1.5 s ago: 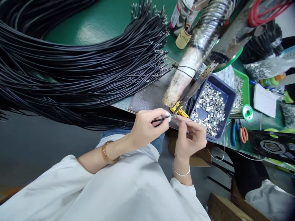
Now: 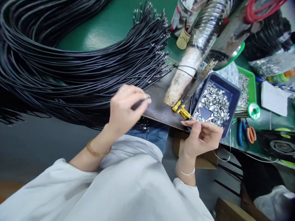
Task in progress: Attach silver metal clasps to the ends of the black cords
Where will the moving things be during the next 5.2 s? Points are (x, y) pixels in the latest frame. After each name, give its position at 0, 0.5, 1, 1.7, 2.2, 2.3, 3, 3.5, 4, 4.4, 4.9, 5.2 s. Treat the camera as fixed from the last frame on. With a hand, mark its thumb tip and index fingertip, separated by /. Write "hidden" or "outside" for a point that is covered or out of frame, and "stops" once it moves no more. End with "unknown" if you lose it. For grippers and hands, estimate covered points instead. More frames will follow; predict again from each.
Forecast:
black cord: hidden (137, 130) (104, 143) (157, 116) (159, 121) (160, 121) (161, 127) (160, 124) (160, 123) (159, 120) (160, 115) (161, 115)
left hand: (149, 100)/(149, 101) (151, 138)/(153, 141) (146, 168)/(146, 170) (170, 118)/(166, 121) (173, 122)/(169, 126) (172, 122)/(170, 125) (171, 125)/(168, 130) (175, 125)/(171, 128) (177, 127)/(170, 130) (173, 126)/(174, 126) (172, 118)/(173, 121) (173, 118)/(172, 121)
right hand: (195, 122)/(200, 124) (214, 129)/(222, 124) (210, 109)/(211, 111) (213, 110)/(213, 113) (174, 121)/(173, 121) (174, 120)/(173, 120) (174, 122)/(173, 123) (177, 123)/(176, 123) (174, 124)/(173, 121) (181, 124)/(179, 121) (181, 123)/(181, 122) (174, 123)/(176, 125)

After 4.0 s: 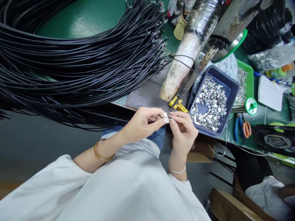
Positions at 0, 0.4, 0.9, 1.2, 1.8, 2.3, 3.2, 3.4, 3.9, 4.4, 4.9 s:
black cord: (155, 120) (155, 117) (155, 111) (156, 111) (157, 109) (157, 109) (156, 110) (157, 110) (156, 113) (155, 111) (157, 109)
silver metal clasp: (169, 118) (170, 118) (173, 111) (170, 113) (173, 110) (172, 110) (172, 109) (173, 110) (170, 112) (172, 111) (172, 110)
left hand: (173, 124)/(166, 127) (169, 122)/(170, 122) (168, 114)/(169, 117) (169, 113)/(168, 117) (170, 110)/(172, 112) (171, 111)/(171, 114) (170, 111)/(170, 114) (170, 112)/(172, 114) (169, 114)/(168, 118) (167, 113)/(166, 119) (168, 111)/(167, 118)
right hand: (170, 120)/(169, 117) (178, 120)/(175, 117) (177, 119)/(178, 118) (171, 119)/(173, 122) (173, 115)/(174, 116) (172, 114)/(173, 115) (172, 113)/(172, 113) (171, 113)/(172, 113) (171, 115)/(172, 115) (189, 122)/(197, 119) (172, 115)/(174, 116)

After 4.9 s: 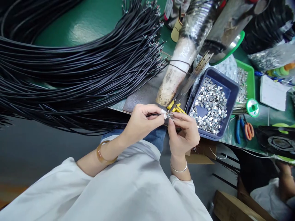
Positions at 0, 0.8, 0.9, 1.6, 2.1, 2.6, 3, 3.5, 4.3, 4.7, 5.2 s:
black cord: (154, 114) (154, 116) (154, 118) (153, 118) (152, 117) (153, 117) (151, 119) (150, 120) (152, 117) (153, 118) (152, 121)
left hand: (166, 116)/(165, 123) (167, 117)/(167, 121) (167, 119)/(166, 121) (167, 119)/(165, 121) (166, 118)/(163, 121) (165, 117)/(163, 119) (165, 120)/(161, 121) (165, 120)/(164, 122) (163, 117)/(164, 122) (162, 114)/(166, 117) (161, 115)/(166, 117)

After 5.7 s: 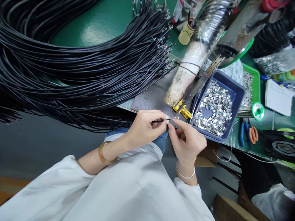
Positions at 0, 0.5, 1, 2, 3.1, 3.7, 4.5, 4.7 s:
black cord: (159, 121) (154, 121) (160, 115) (125, 104) hidden hidden hidden hidden
black cord: hidden hidden hidden hidden hidden hidden (140, 42) (160, 122)
silver metal clasp: (172, 120) (175, 121) (178, 114) hidden hidden hidden hidden hidden
left hand: (166, 122)/(168, 126) (171, 123)/(172, 124) (174, 116)/(176, 118) (140, 109)/(139, 100) (118, 88)/(117, 85) (145, 77)/(147, 84) (151, 79)/(148, 84) (177, 127)/(169, 127)
right hand: (171, 125)/(173, 122) (205, 132)/(219, 127) (177, 119)/(179, 121) (204, 128)/(207, 129) (195, 130)/(203, 130) (219, 123)/(220, 126) (211, 113)/(211, 115) (210, 114)/(213, 118)

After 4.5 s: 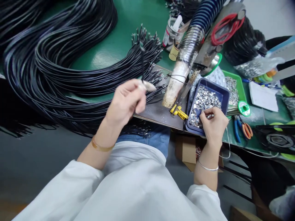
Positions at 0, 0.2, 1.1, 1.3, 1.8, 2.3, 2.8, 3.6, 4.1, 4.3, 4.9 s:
black cord: (142, 66) (160, 120) (162, 123) (162, 123) (162, 126) (160, 120) (158, 117) (159, 116) (159, 116) stops
silver metal clasp: hidden hidden (176, 121) (174, 122) (173, 124) (171, 120) (172, 116) stops
left hand: (151, 87)/(149, 91) (173, 122)/(168, 124) (174, 122)/(168, 130) (174, 123)/(166, 131) (169, 124)/(171, 127) (172, 122)/(170, 123) (172, 119)/(170, 121) (171, 116)/(173, 118) (170, 118)/(170, 120) (170, 118)/(170, 119) (171, 119)/(171, 122)
right hand: (203, 112)/(204, 115) (202, 113)/(205, 116) (177, 122)/(176, 121) (175, 123)/(174, 123) (174, 124)/(174, 125) (182, 124)/(181, 121) (174, 122)/(175, 123) (174, 120)/(176, 121) (174, 121)/(176, 122) (174, 120)/(176, 120) (176, 122)/(178, 122)

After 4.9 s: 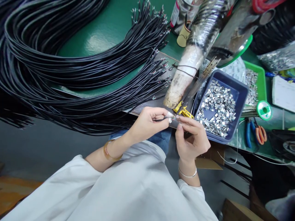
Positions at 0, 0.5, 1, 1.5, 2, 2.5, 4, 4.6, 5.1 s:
black cord: (159, 120) (161, 124) (161, 119) (161, 117) (161, 122) (138, 111) hidden hidden hidden
silver metal clasp: (176, 118) (175, 123) (178, 117) (178, 117) (176, 122) (157, 106) hidden hidden hidden
silver metal clasp: hidden hidden hidden hidden hidden hidden (176, 123) (179, 120) (180, 118)
left hand: (173, 121)/(173, 124) (171, 126)/(177, 127) (173, 121)/(174, 123) (176, 119)/(176, 119) (174, 123)/(175, 125) (147, 109)/(153, 108) (177, 128)/(174, 129) (177, 128)/(172, 127) (174, 124)/(169, 125)
right hand: (179, 125)/(181, 127) (174, 124)/(174, 127) (180, 125)/(183, 126) (177, 121)/(179, 124) (177, 125)/(178, 127) (248, 153)/(248, 153) (178, 125)/(176, 124) (182, 127)/(180, 126) (181, 124)/(181, 123)

